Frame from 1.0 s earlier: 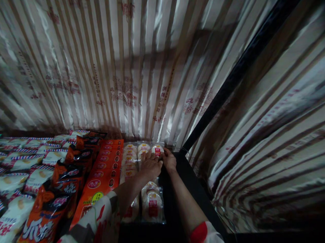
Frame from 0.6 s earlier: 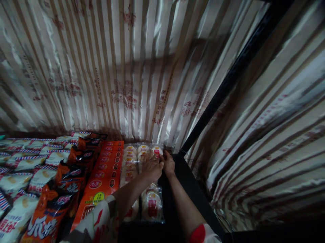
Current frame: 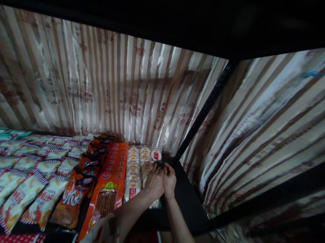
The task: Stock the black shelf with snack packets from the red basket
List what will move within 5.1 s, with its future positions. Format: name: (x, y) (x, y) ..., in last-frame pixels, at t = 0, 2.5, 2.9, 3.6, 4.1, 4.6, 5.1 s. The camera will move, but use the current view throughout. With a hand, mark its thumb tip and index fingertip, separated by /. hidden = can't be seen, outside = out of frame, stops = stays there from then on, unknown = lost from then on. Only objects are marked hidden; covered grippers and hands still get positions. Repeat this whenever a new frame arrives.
round white rice cracker packet: hidden hidden hidden outside outside outside (140, 241)

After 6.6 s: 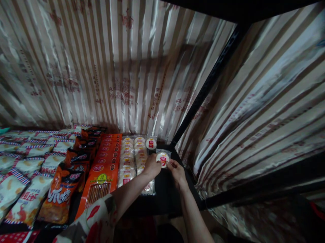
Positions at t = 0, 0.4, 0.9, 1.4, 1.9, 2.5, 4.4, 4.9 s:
round white rice cracker packet: (162, 159) (159, 153) (154, 149) (152, 149) stops
left hand: (159, 162)/(161, 158) (159, 160)/(159, 158) (157, 158)/(156, 153) (156, 158)/(154, 153) (158, 158)/(157, 153) (157, 174)/(159, 164) outside (123, 230)/(126, 233)
right hand: (166, 162)/(167, 160) (163, 155)/(163, 155) (159, 150)/(158, 150) (157, 149)/(156, 148) (158, 150)/(158, 148) (161, 162)/(159, 158) (131, 216)/(132, 212) unknown

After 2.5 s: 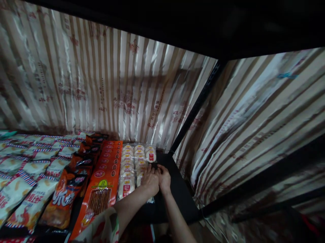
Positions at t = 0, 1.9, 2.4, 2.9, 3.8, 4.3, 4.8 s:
left hand: (156, 181)/(158, 171) outside (120, 240)/outside (117, 238)/outside outside outside outside
right hand: (160, 169)/(157, 166) (129, 226)/(130, 223) unknown

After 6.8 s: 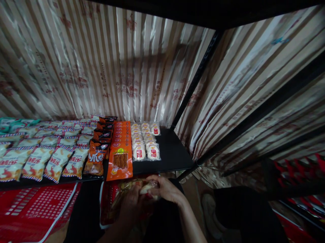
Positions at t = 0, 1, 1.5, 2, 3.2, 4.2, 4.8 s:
round white rice cracker packet: (148, 189) (158, 168) (168, 156) (170, 145) (162, 132) (158, 131) (157, 133)
left hand: (143, 193)/(143, 189) (153, 171)/(153, 175) (160, 165)/(163, 161) (165, 153)/(164, 149) (162, 138)/(159, 136) (163, 140)/(162, 135) (167, 155)/(168, 154)
right hand: (150, 193)/(145, 183) (161, 168)/(158, 166) (172, 156)/(170, 155) (173, 146)/(172, 145) (164, 132)/(163, 132) (163, 135)/(164, 133) (166, 151)/(165, 146)

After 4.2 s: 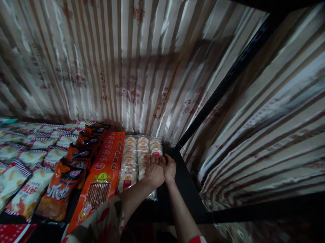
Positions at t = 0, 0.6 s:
left hand: (162, 169)/(161, 160) (164, 200)/(167, 196)
right hand: (163, 158)/(165, 155) (164, 188)/(164, 179)

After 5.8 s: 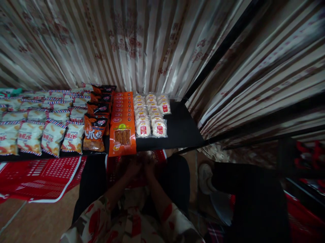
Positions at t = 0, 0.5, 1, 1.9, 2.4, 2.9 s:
round white rice cracker packet: hidden (146, 158) (152, 163) (168, 147) (178, 138) (181, 127)
left hand: (141, 163)/(142, 158) (140, 162)/(140, 161) (148, 164)/(149, 162) (160, 150)/(162, 144) (172, 144)/(174, 139) (180, 134)/(179, 127)

